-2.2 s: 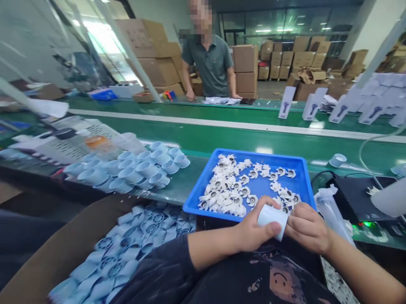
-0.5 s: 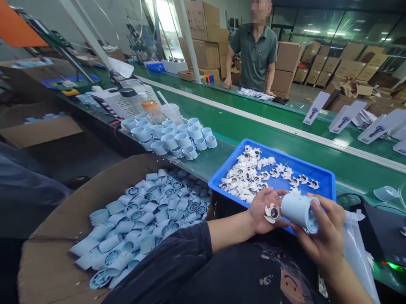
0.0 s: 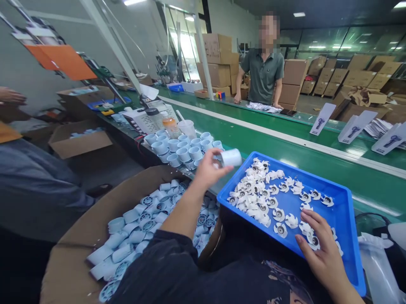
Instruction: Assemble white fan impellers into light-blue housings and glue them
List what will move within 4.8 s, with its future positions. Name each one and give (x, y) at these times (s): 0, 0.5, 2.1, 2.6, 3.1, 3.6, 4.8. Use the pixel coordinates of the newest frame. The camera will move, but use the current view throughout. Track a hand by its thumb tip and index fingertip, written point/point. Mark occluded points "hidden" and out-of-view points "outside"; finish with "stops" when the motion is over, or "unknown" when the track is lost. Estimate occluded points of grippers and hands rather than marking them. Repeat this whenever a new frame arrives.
light-blue housing: (230, 158) (220, 153) (221, 157) stops
light-blue housing: hidden hidden hidden (186, 218) (272, 229) (331, 275) (262, 194)
left hand: (233, 167)/(225, 153) (225, 146)/(220, 138) (191, 229)/(186, 227) (189, 216)/(185, 213) (273, 242)/(280, 219) (355, 301)/(343, 271) (275, 207)/(263, 185)

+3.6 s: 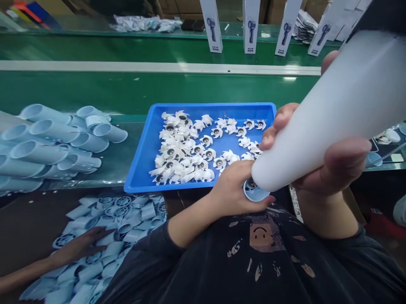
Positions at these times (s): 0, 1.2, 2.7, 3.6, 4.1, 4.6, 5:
light-blue housing: (256, 189) (177, 153) (210, 177) (225, 169) (211, 165) (218, 170) (209, 169)
white glue dispenser with green cap: (336, 110) (325, 129) stops
left hand: (274, 196)/(265, 179) (196, 159)/(173, 141) (216, 176)/(214, 162) (223, 171)/(222, 154) (233, 182)/(218, 143) (194, 140)/(225, 139) (186, 181)/(204, 147)

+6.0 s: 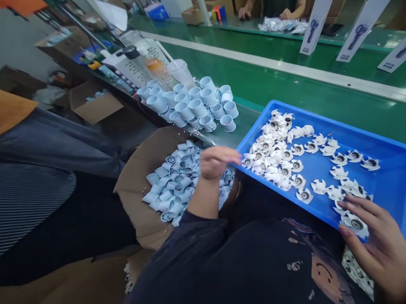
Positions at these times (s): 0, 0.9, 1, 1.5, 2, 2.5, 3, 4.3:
light-blue housing: hidden hidden (200, 165) (248, 171) (279, 195) (293, 206) (307, 214) (317, 202)
right hand: (341, 225)/(345, 203) (319, 204)/(309, 194) (310, 193)/(300, 187) (286, 168)/(287, 166) (297, 202)/(288, 194) (298, 206)/(298, 208) (327, 220)/(311, 215) unknown

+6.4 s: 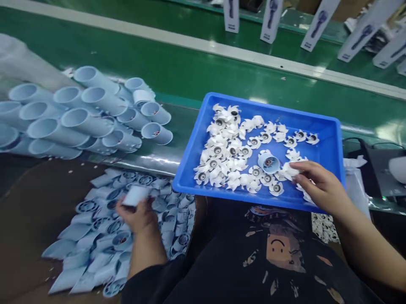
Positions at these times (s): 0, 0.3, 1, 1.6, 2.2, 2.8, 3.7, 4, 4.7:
light-blue housing: (136, 197) (164, 198) (282, 204) (284, 206) (300, 189) (294, 197) (315, 231) (332, 247) (296, 196)
white fan impeller: (290, 171) (294, 162) (281, 205) (288, 195) (294, 187) (288, 193) hidden hidden hidden
right hand: (295, 175)/(287, 166) (298, 171)/(288, 168) (294, 206)/(284, 198) (281, 201)/(274, 202) (297, 210)/(288, 183) (317, 241)/(300, 202) (319, 232)/(303, 225) (339, 253)/(317, 251) (369, 184)/(335, 166)

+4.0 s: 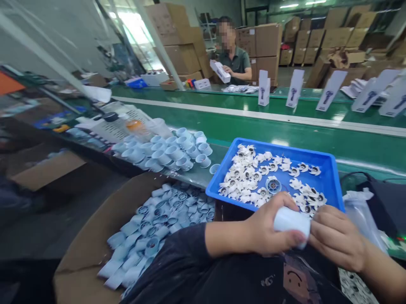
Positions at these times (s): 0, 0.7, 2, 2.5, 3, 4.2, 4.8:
light-blue housing: (292, 226) (271, 192) (190, 169) stops
white fan impeller: hidden hidden (299, 208) (301, 206) (316, 209) (304, 193) (312, 205)
left hand: (306, 250)/(296, 214) (297, 214)/(289, 192) (191, 176)/(186, 174) (184, 187)/(173, 182) unknown
right hand: (302, 237)/(290, 240) (326, 191)/(308, 181) (301, 198)/(295, 199) (303, 196)/(298, 197) (310, 216)/(318, 203) (301, 203)/(296, 188) (313, 211)/(307, 202)

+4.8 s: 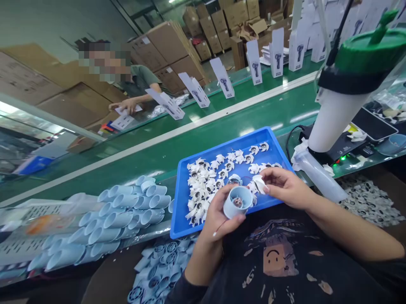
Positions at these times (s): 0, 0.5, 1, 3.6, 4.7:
white fan impeller: (259, 184) (253, 189) (247, 195) hidden hidden
light-blue housing: (237, 203) (247, 207) (242, 198) (251, 193) (131, 222)
left hand: (244, 223)/(241, 190) (258, 219)/(254, 192) (252, 207)/(241, 184) (227, 174)/(249, 163) (137, 221)/(126, 215)
right hand: (260, 189)/(254, 184) (251, 209)/(252, 210) (246, 201)/(246, 201) unknown

